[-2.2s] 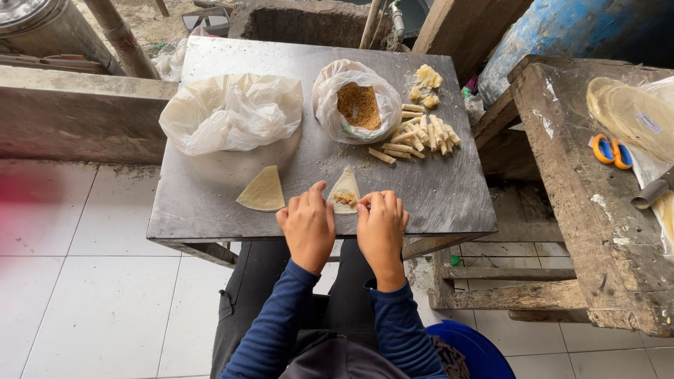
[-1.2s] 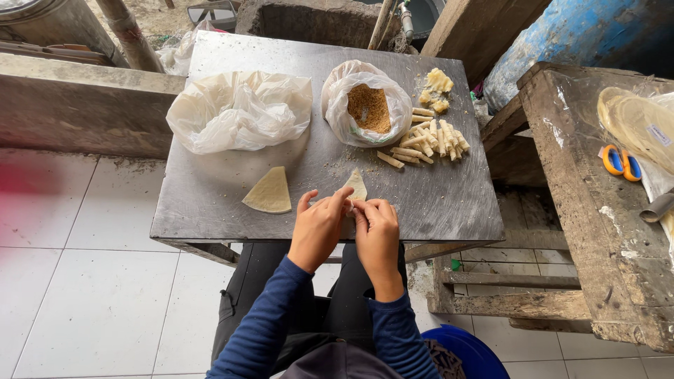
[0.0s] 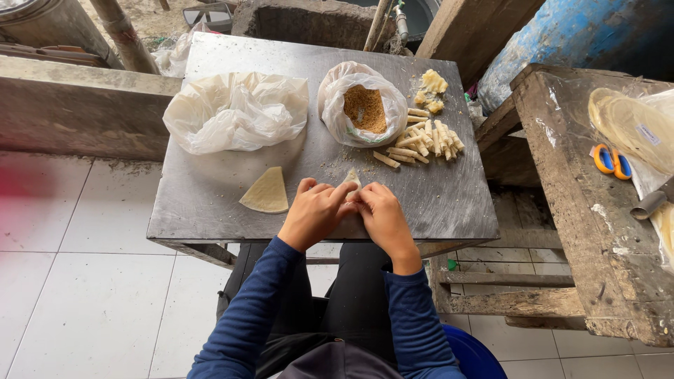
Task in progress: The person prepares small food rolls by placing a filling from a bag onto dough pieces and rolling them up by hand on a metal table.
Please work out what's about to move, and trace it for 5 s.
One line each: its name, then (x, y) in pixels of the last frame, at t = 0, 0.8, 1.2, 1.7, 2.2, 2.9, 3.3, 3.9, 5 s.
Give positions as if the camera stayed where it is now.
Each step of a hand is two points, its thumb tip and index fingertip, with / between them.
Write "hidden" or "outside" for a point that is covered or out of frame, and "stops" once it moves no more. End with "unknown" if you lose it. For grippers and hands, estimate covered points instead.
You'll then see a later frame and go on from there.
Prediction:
triangular dough wrapper: (266, 193) (266, 193) (266, 193) (266, 193) (266, 193) (266, 193) (266, 193) (270, 192) (312, 192)
left hand: (351, 205)/(351, 188) (346, 203)/(347, 187) (342, 201)/(336, 177) (340, 194)/(342, 179) (345, 202)/(348, 189) (346, 201)/(348, 190) (341, 183)/(332, 158) (273, 191)/(260, 170) (317, 189)/(301, 167)
right hand: (354, 202)/(354, 197) (355, 204)/(355, 195) (344, 202)/(352, 197) (347, 198)/(353, 195) (352, 203)/(355, 195) (355, 200)/(357, 197) (346, 179)/(359, 174) (342, 188)/(342, 179) (322, 202)/(330, 185)

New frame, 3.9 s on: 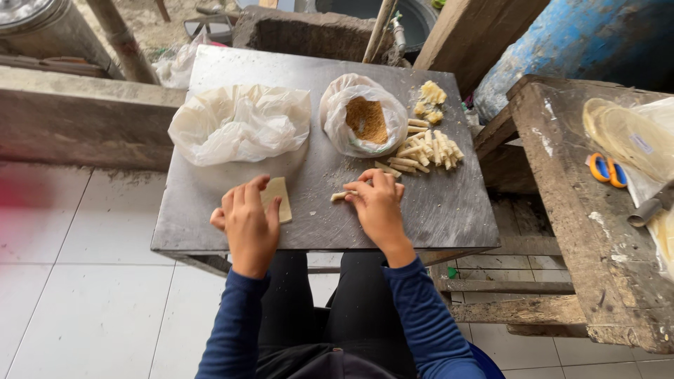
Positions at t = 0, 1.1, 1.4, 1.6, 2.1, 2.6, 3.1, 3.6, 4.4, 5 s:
triangular dough wrapper: hidden (328, 201) (341, 177) (327, 177) (324, 180) (351, 192) (358, 202) stops
triangular dough wrapper: (275, 201) (317, 201) (281, 183) (250, 173) (285, 203) stops
left hand: (278, 200)/(265, 179) (321, 198)/(305, 175) (260, 183)/(242, 164) (253, 183)/(238, 157) (345, 196)/(348, 176) (363, 213)/(368, 193) (340, 218)/(342, 198) (351, 221)/(357, 204) (355, 223)/(359, 207) (353, 226)/(358, 210)
right hand: (345, 197)/(346, 187) (327, 211)/(335, 194) (355, 174)/(358, 164) (363, 179)/(365, 172) (400, 200)/(400, 193) (438, 95)/(422, 86) (430, 96)/(432, 99) (420, 151)/(401, 148) (380, 190)/(360, 180) (380, 190)/(362, 177)

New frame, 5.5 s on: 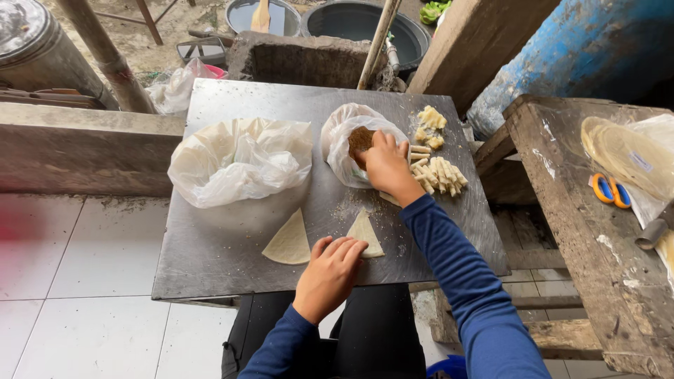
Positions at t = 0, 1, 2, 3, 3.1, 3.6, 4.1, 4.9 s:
left hand: (357, 260)/(363, 242) (356, 259)/(363, 242) (349, 241)/(347, 223) (356, 240)/(357, 220) (358, 239)/(360, 223) (366, 249)/(372, 231) (361, 247)/(370, 230) (364, 241)/(358, 214)
right hand: (365, 161)/(357, 157) (378, 155)/(362, 150) (390, 249)/(387, 237) (373, 246)/(381, 244) (373, 246)/(379, 244) (375, 243)/(387, 237) (369, 245)/(375, 237) (367, 236)/(363, 231)

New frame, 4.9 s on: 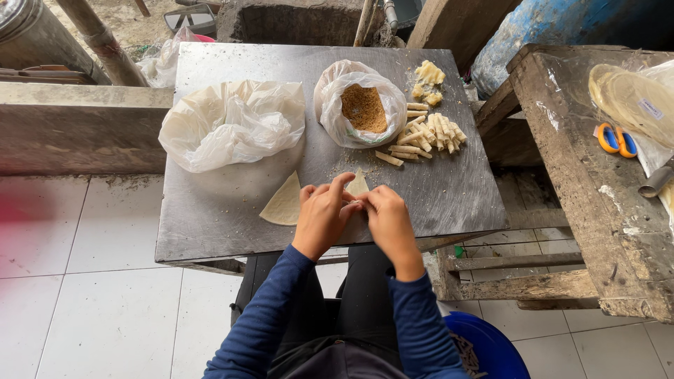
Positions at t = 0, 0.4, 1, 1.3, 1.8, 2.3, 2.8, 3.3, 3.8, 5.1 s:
triangular dough wrapper: (358, 189) (359, 190) (357, 188) (353, 193) (355, 199) (355, 195) (350, 177) (362, 179) hidden hidden
triangular dough wrapper: (283, 203) (283, 203) (283, 203) (283, 203) (283, 203) (283, 203) (283, 203) (297, 200) (350, 198) (351, 199)
left hand: (359, 204)/(352, 176) (354, 193)/(355, 180) (349, 194)/(355, 183) (352, 204)/(342, 183) (356, 201)/(352, 186) (347, 202)/(351, 187) (343, 170)/(333, 142) (301, 213)/(298, 195) (371, 217)/(373, 197) (343, 233)/(345, 202)
right hand: (362, 200)/(358, 195) (361, 198)/(365, 192) (360, 208)/(363, 200) (357, 204)/(362, 199) (359, 203)/(363, 198) (360, 199)/(364, 197) (345, 169)/(360, 165) (367, 180)/(368, 178) (410, 123)/(410, 113) (419, 127)/(401, 125)

